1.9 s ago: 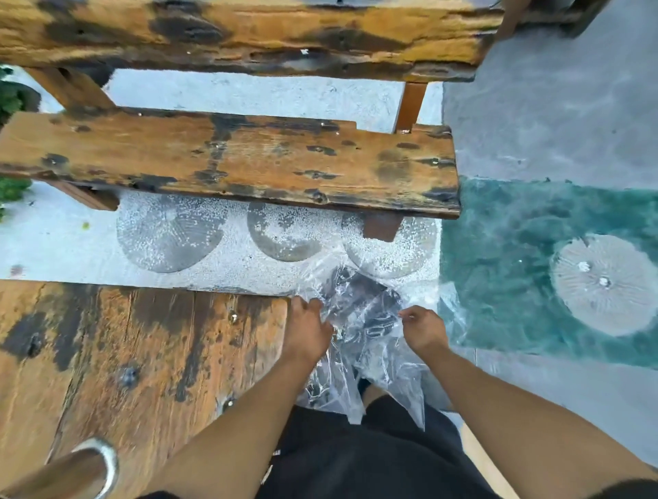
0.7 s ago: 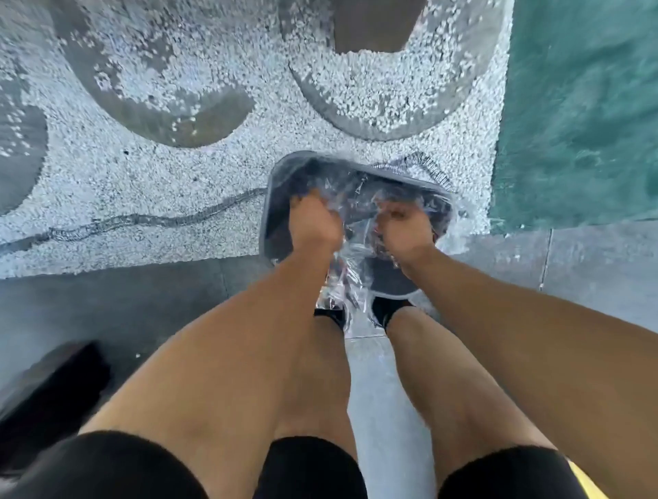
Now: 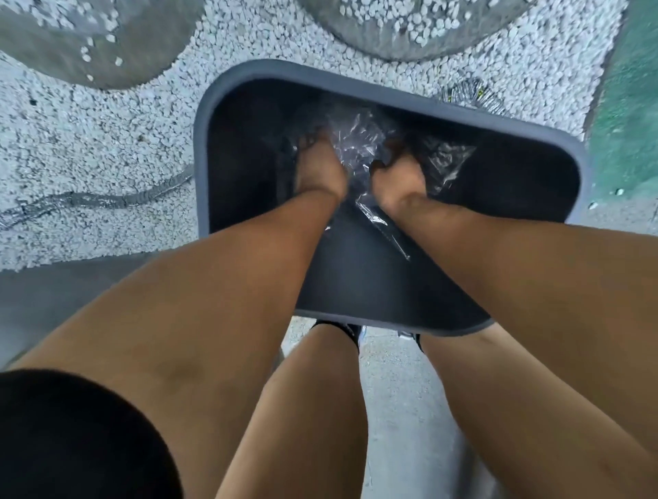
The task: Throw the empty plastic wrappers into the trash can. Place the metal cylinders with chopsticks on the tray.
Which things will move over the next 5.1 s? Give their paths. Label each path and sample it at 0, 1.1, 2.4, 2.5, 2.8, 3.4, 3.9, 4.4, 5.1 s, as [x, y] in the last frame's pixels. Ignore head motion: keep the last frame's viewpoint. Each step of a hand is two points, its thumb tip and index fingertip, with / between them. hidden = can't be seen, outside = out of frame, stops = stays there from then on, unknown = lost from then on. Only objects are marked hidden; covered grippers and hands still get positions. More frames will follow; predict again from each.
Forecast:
clear plastic wrappers: [368, 159] [332, 206] [332, 206] [332, 206] hidden hidden hidden hidden hidden

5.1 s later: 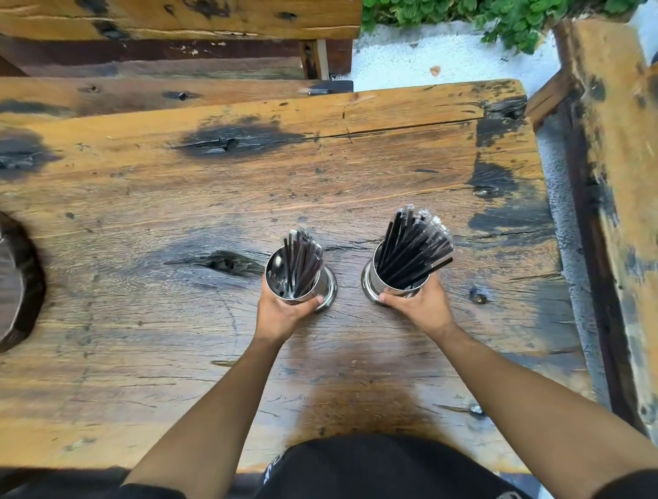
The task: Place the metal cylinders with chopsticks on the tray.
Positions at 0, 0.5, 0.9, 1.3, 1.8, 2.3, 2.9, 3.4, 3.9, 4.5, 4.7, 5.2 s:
metal cylinder with brown chopsticks: [298, 278] [268, 333] [238, 369] [188, 441] outside outside outside outside outside outside outside outside
metal cylinder with black chopsticks: [398, 272] [372, 315] [333, 354] [272, 405] [154, 455] outside outside outside outside outside outside outside
left hand: [322, 305]/[289, 271] [296, 359]/[259, 322] [269, 396]/[232, 359] [224, 458]/[187, 433] outside outside outside outside outside outside outside outside
right hand: [377, 298]/[405, 266] [351, 347]/[377, 307] [315, 398]/[342, 339] [265, 461]/[277, 391] outside/[153, 443] outside/[19, 486] outside outside outside outside outside outside

